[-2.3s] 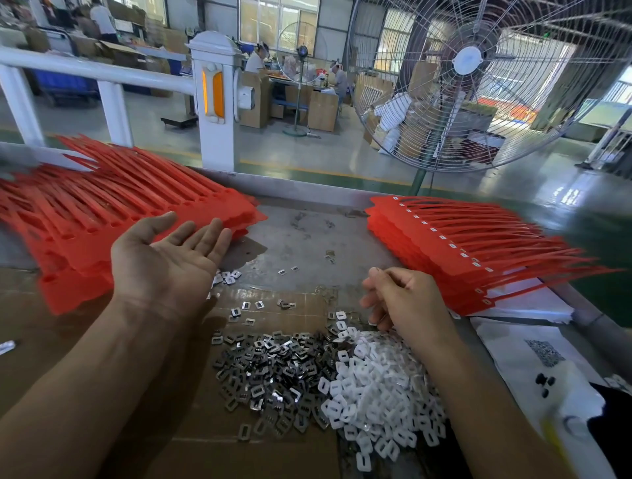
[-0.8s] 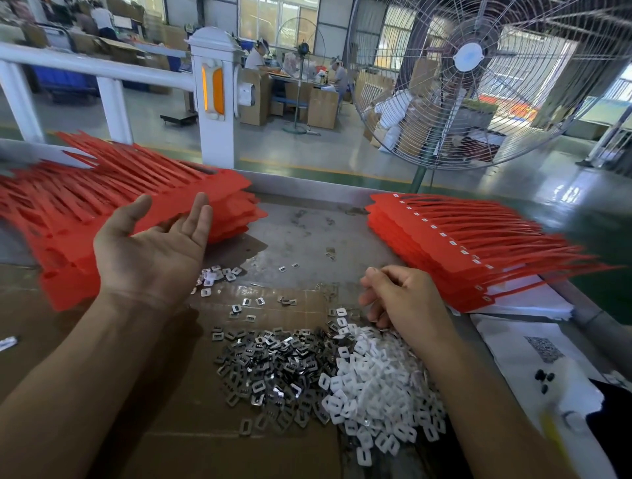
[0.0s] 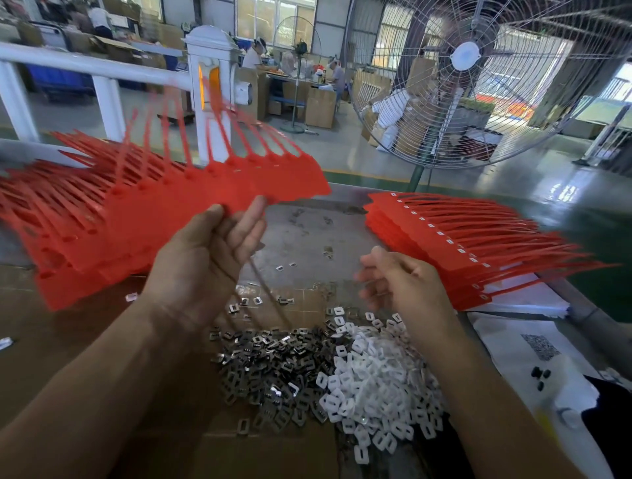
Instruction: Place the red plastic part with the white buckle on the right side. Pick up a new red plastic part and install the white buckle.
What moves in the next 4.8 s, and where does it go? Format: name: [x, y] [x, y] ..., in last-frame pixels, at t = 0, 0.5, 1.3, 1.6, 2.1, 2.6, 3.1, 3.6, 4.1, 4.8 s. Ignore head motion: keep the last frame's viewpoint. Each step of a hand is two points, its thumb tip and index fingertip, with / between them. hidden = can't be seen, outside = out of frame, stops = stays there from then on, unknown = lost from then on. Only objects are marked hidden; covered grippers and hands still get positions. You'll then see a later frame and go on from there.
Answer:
red plastic seal strip: [215, 186] [285, 218] [322, 260] [322, 267] [322, 284] [316, 278] [321, 277] [318, 263] [319, 276] [319, 276]
left hand: [227, 210]/[229, 214] [287, 247]/[291, 259] [246, 265]/[242, 243] [246, 270]/[245, 252] [247, 285]/[243, 277] [255, 284]/[250, 279] [256, 284]/[251, 278] [256, 278]/[249, 278] [280, 264]/[282, 257] [286, 273]/[287, 267]
right hand: [373, 247]/[360, 263] [378, 245]/[371, 253] [402, 275]/[400, 270] [398, 285]/[398, 279] [404, 305]/[407, 306] [299, 353]/[307, 326] [276, 345]/[273, 343] [284, 301]/[269, 300] [303, 275]/[302, 281] [314, 266]/[300, 271]

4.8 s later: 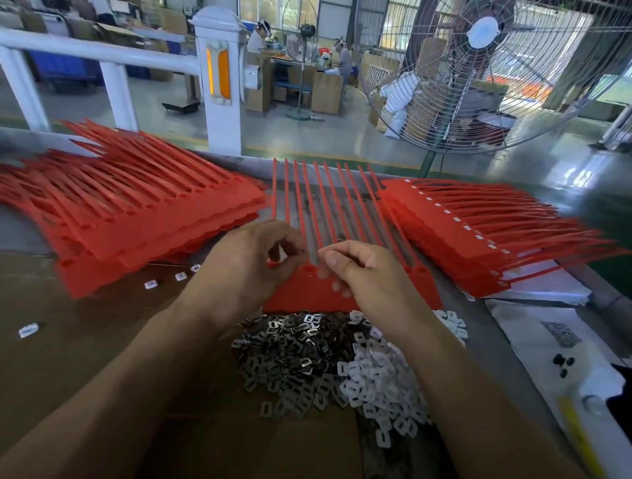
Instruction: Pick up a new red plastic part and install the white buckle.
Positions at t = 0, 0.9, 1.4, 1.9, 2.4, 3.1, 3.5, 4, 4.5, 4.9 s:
small metal clip: [320, 255] [316, 270] hidden hidden hidden hidden hidden hidden hidden hidden
small metal clip: hidden hidden hidden hidden hidden [294, 298] [316, 267] [319, 259] stops
left hand: [304, 260]/[305, 254] [272, 269]/[275, 266] [265, 260]/[273, 261] [269, 257]/[270, 259] [269, 247]/[269, 250] [276, 242]/[279, 248] [311, 278]/[320, 265] [309, 257]/[313, 253] [315, 258]/[321, 253] [314, 263]/[320, 247]
right hand: [332, 252]/[317, 258] [318, 270]/[311, 269] [296, 312]/[298, 301] [289, 319]/[291, 310] [280, 325]/[284, 320] [297, 297]/[295, 300] [318, 268]/[314, 272] [320, 261]/[314, 265] stops

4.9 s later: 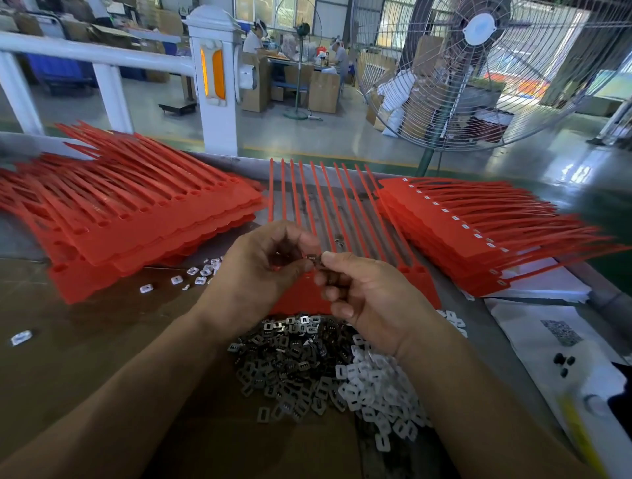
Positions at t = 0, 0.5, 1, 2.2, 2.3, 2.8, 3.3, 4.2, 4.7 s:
small metal clip: [314, 260] [321, 262] [297, 250] hidden hidden hidden hidden hidden hidden
left hand: [310, 265]/[317, 249] [317, 267]/[319, 250] [297, 256]/[298, 249] [281, 255]/[290, 251] [289, 253]/[298, 249] [313, 269]/[324, 260] [314, 262]/[320, 258] [317, 264]/[319, 257] [305, 263]/[305, 256]
right hand: [318, 261]/[310, 268] [322, 262]/[321, 272] [328, 258]/[327, 269] [327, 260]/[322, 269] [326, 260]/[320, 270] [323, 265]/[319, 272] [323, 258]/[319, 267] [325, 260]/[326, 271] [342, 265]/[334, 250]

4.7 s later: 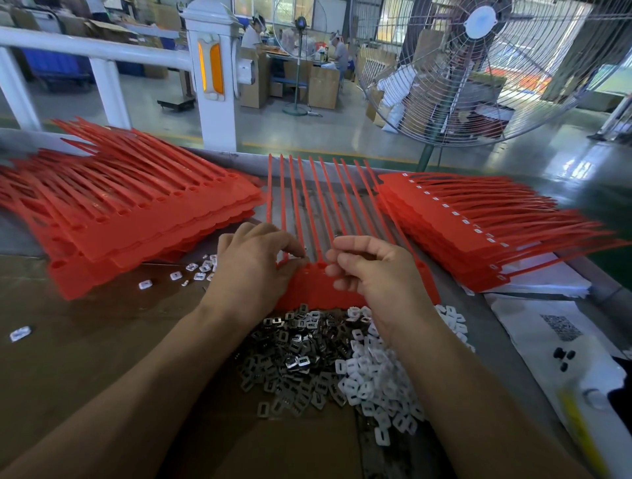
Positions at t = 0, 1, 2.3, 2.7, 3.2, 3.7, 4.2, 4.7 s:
small metal clip: hidden hidden hidden [328, 251] [322, 248] [326, 263] [320, 269] hidden
left hand: [304, 258]/[304, 252] [305, 255]/[304, 254] [298, 241]/[297, 246] [324, 256]/[331, 248] [316, 250]/[322, 247] [290, 267]/[286, 247] [294, 275]/[285, 257] [294, 277]/[284, 258]
right hand: [341, 261]/[334, 245] [344, 252]/[338, 241] [341, 253]/[334, 238] [331, 253]/[328, 235] [327, 253]/[324, 244] [328, 260]/[326, 255] [324, 267]/[320, 260] [328, 268]/[319, 260]

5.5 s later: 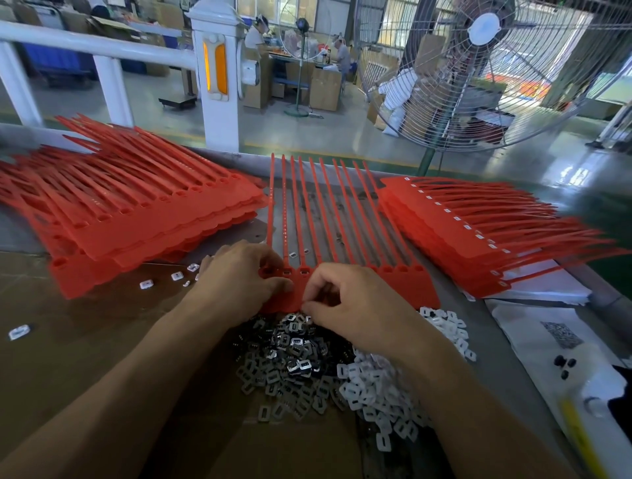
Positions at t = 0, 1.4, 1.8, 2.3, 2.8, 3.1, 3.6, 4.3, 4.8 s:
red plastic seal strip: [332, 259] [328, 270] [323, 269] [332, 268] [327, 270] [332, 272] stops
small metal clip: hidden hidden hidden hidden [334, 273] [361, 264] [338, 292] [333, 291] [350, 268]
right hand: [304, 306]/[307, 305] [347, 264]/[337, 257] [324, 283]/[322, 283] [303, 328]/[309, 323] [336, 273]/[333, 275] [361, 261]/[356, 256] [348, 271]/[348, 272] [331, 287]/[340, 290] [348, 262]/[354, 268]

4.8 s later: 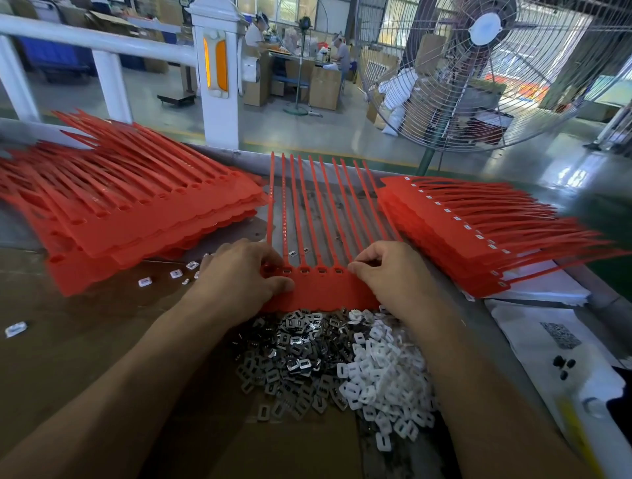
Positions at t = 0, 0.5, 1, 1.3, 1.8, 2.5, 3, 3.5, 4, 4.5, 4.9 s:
small metal clip: hidden hidden hidden hidden hidden hidden hidden hidden hidden [330, 318] [349, 295]
right hand: [348, 261]/[354, 267] [350, 262]/[351, 267] [364, 263]/[354, 264] [353, 270]/[352, 273] [328, 325]/[334, 318] [368, 262]/[367, 262] [374, 261]/[368, 263] [385, 259]/[373, 258] [337, 291]/[337, 294] [329, 315]/[332, 314] [346, 290]/[348, 291]

